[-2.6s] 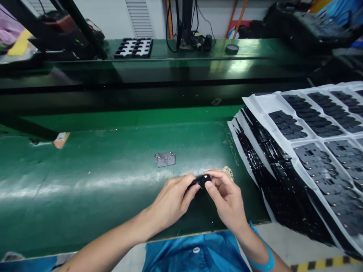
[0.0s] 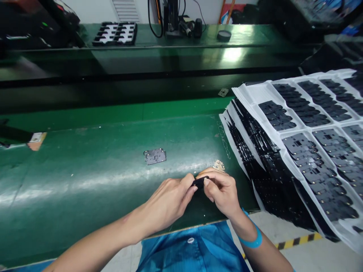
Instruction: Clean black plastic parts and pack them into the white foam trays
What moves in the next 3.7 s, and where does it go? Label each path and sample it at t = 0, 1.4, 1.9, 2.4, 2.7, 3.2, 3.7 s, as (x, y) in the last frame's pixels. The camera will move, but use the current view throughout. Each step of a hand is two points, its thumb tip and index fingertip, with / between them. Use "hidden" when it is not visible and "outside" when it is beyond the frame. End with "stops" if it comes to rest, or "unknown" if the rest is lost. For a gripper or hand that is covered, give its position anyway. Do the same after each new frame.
black plastic part: (200, 183) (206, 181) (205, 177) (200, 185) (199, 185) (202, 184) (205, 179)
left hand: (193, 187)/(190, 195) (197, 186)/(194, 192) (200, 181)/(195, 189) (189, 178)/(186, 193) (187, 177)/(185, 193) (190, 180)/(187, 191) (194, 172)/(196, 187)
right hand: (204, 177)/(196, 182) (210, 179)/(203, 183) (214, 179)/(208, 170) (205, 188)/(199, 194) (203, 190)/(201, 201) (205, 187)/(199, 193) (210, 182)/(202, 184)

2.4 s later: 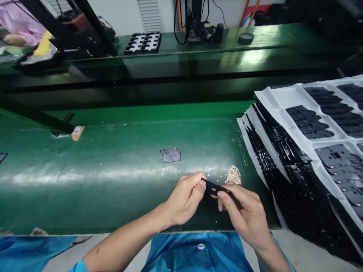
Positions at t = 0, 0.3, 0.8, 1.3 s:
black plastic part: (216, 189) (214, 188) (217, 188) (221, 184)
left hand: (205, 179)/(200, 194) (203, 178)/(199, 194) (205, 182)/(201, 193) (210, 175)/(211, 190)
right hand: (220, 193)/(215, 198) (219, 194)/(216, 205) (221, 191)/(214, 196) (226, 187)/(217, 188)

